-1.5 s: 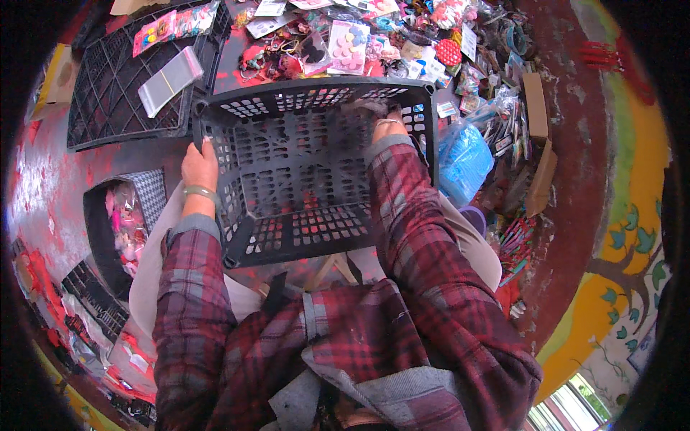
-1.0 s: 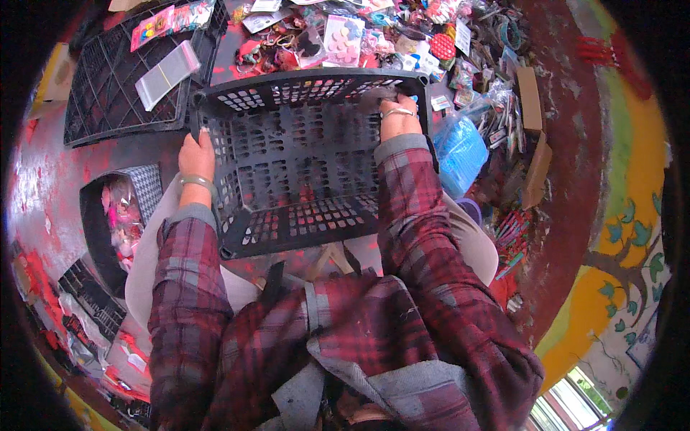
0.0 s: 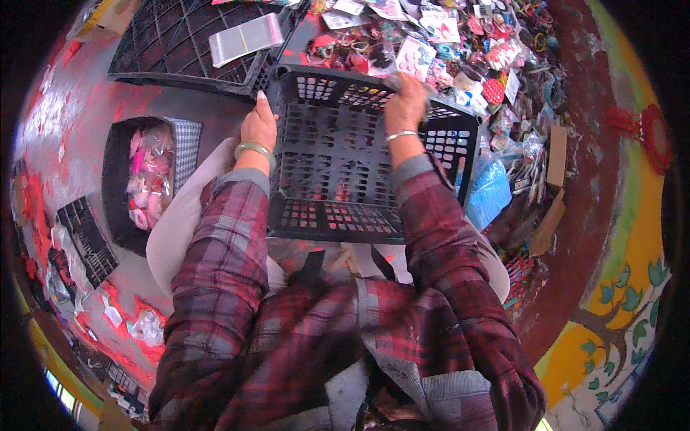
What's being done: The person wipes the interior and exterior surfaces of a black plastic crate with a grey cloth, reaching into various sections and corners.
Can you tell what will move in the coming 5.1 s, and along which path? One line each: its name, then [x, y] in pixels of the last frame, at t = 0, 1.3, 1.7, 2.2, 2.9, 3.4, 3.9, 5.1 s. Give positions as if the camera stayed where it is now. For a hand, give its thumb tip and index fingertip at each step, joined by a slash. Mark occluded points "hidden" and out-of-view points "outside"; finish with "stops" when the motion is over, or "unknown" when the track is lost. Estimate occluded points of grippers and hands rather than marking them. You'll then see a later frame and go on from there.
grey cloth: [401, 86] [273, 134] [284, 120] [276, 166] [276, 185] [282, 181] [301, 106] [391, 130]
left hand: [263, 93]/[272, 112] [249, 95]/[260, 109] [250, 95]/[265, 113] [253, 95]/[271, 109] [256, 93]/[270, 114] [249, 98]/[259, 118] [250, 100]/[265, 117] [250, 96]/[262, 113]
right hand: [400, 92]/[399, 75] [273, 142]/[273, 126] [285, 123]/[287, 118] [277, 160]/[276, 152] [277, 191]/[273, 179] [285, 175]/[275, 165] [299, 134]/[292, 119] [400, 122]/[407, 121]

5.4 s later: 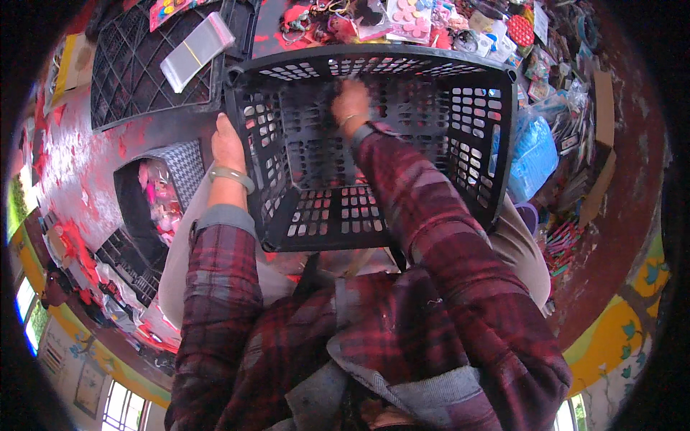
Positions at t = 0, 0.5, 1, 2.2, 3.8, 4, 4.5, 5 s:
grey cloth: [339, 91] [379, 95] [350, 101] [354, 118] [304, 146] [357, 141] [324, 154] [295, 167]
left hand: [221, 115]/[244, 118] [218, 118]/[236, 129] [221, 111]/[240, 124] [220, 110]/[237, 124] [221, 106]/[240, 119] [221, 107]/[236, 120] [224, 103]/[241, 117] [220, 110]/[239, 124]
right hand: [338, 96]/[340, 88] [381, 103]/[379, 97] [348, 112]/[350, 105] [349, 126]/[355, 121] [308, 168]/[303, 161] [361, 168]/[357, 157] [405, 166]/[408, 163] [300, 177]/[294, 173]

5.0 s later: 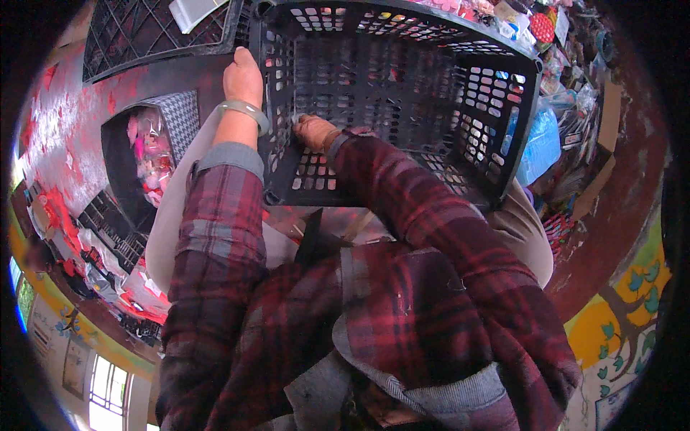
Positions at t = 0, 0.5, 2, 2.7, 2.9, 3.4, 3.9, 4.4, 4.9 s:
grey cloth: [298, 122] [339, 130] [297, 121] [278, 107] [285, 97] [280, 125] [292, 144] [281, 140] [278, 158]
left hand: [236, 47]/[252, 66] [240, 42]/[254, 61] [241, 40]/[254, 59] [242, 40]/[256, 55] [241, 40]/[259, 56] [238, 40]/[252, 55] stops
right hand: [303, 132]/[296, 127] [348, 135]/[346, 131] [293, 119]/[291, 108] [276, 116]/[275, 99] [282, 105]/[279, 88] [278, 127]/[270, 111] [295, 142]/[286, 130] [284, 152]/[280, 138] [286, 158]/[276, 152]

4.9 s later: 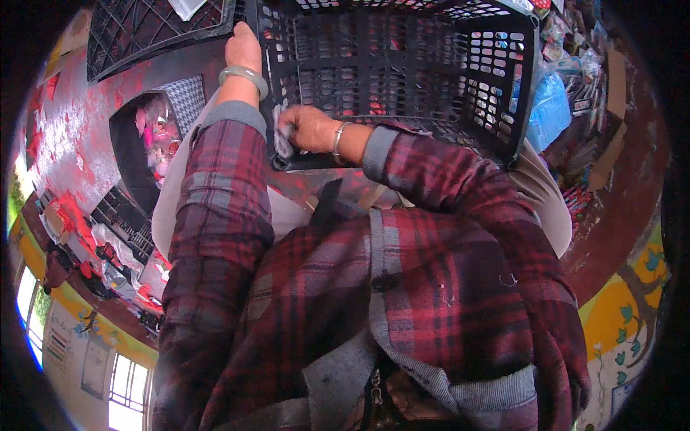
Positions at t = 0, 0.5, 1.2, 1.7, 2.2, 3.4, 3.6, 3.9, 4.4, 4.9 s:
grey cloth: [282, 133] [342, 160] [497, 79] [418, 121] [390, 111] [345, 119] [304, 144] [314, 115] outside outside
left hand: [236, 26]/[248, 36] [234, 27]/[247, 34] [240, 28]/[243, 31] [236, 32]/[233, 35] [236, 31]/[234, 35] [244, 24]/[247, 29] [250, 22]/[251, 34] [248, 22]/[255, 29] [248, 27]/[255, 36] [242, 23]/[255, 42]
right hand: [291, 132]/[280, 128] [362, 158]/[343, 154] [503, 96]/[502, 94] [434, 138]/[421, 131] [396, 120]/[389, 117] [349, 127]/[349, 128] [308, 141]/[308, 136] [317, 127]/[317, 131] [289, 19]/[270, 6] outside

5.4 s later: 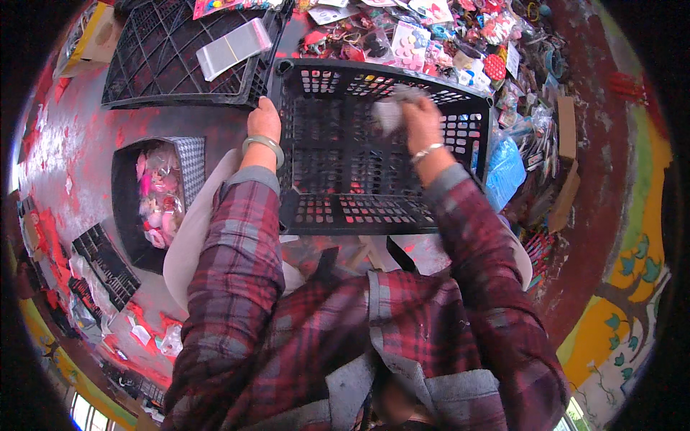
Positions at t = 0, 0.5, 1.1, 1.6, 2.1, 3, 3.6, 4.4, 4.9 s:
black perforated plastic crate: [372, 149] [374, 149] [373, 146] [374, 146] [376, 149] [374, 150] [373, 154] [382, 152] [423, 169]
grey cloth: [392, 110] [321, 88] [320, 109] [310, 77] [292, 95] [357, 88] [395, 100] hidden hidden
left hand: [263, 97]/[266, 110] [266, 98]/[268, 109] [264, 99]/[268, 114] [266, 100]/[265, 105] [258, 92]/[264, 113] [257, 92]/[264, 113] [256, 93]/[261, 115] [271, 94]/[268, 94] [271, 139]/[270, 130]
right hand: [405, 101]/[405, 93] [338, 73]/[339, 68] [327, 99]/[325, 93] [330, 76]/[330, 68] [291, 100]/[290, 88] [375, 83]/[378, 79] [417, 90]/[413, 84] [463, 169]/[468, 166] [505, 164]/[505, 161]

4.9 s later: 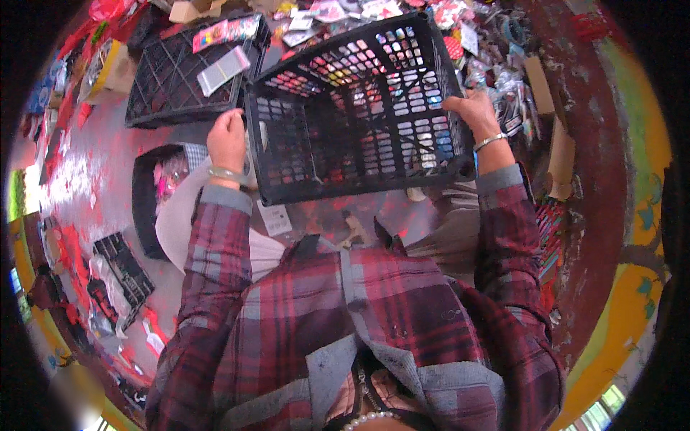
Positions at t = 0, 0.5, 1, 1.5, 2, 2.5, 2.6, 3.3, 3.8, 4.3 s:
black perforated plastic crate: [358, 119] [342, 108] [305, 115] [295, 109] [294, 119] [294, 123] [300, 121] [300, 119] [304, 116] [294, 115]
grey cloth: hidden [330, 97] [306, 61] [261, 22] [267, 146] [352, 158] [400, 128] [268, 84] [372, 20] [213, 64]
left hand: [238, 114]/[239, 110] [283, 92]/[310, 94] [246, 122]/[262, 104] [249, 124]/[268, 112] [243, 142]/[259, 124] [242, 135]/[256, 115] [242, 134]/[256, 114] [241, 137]/[256, 117] [257, 136]/[265, 112] [279, 143]/[284, 126]
right hand: [444, 103]/[449, 105] [297, 122]/[309, 107] [294, 38]/[292, 14] [261, 43]/[259, 25] [303, 178]/[274, 169] [409, 162]/[386, 156] [432, 123]/[419, 113] [296, 116]/[266, 103] [379, 5]/[378, 4] [231, 53]/[225, 51]

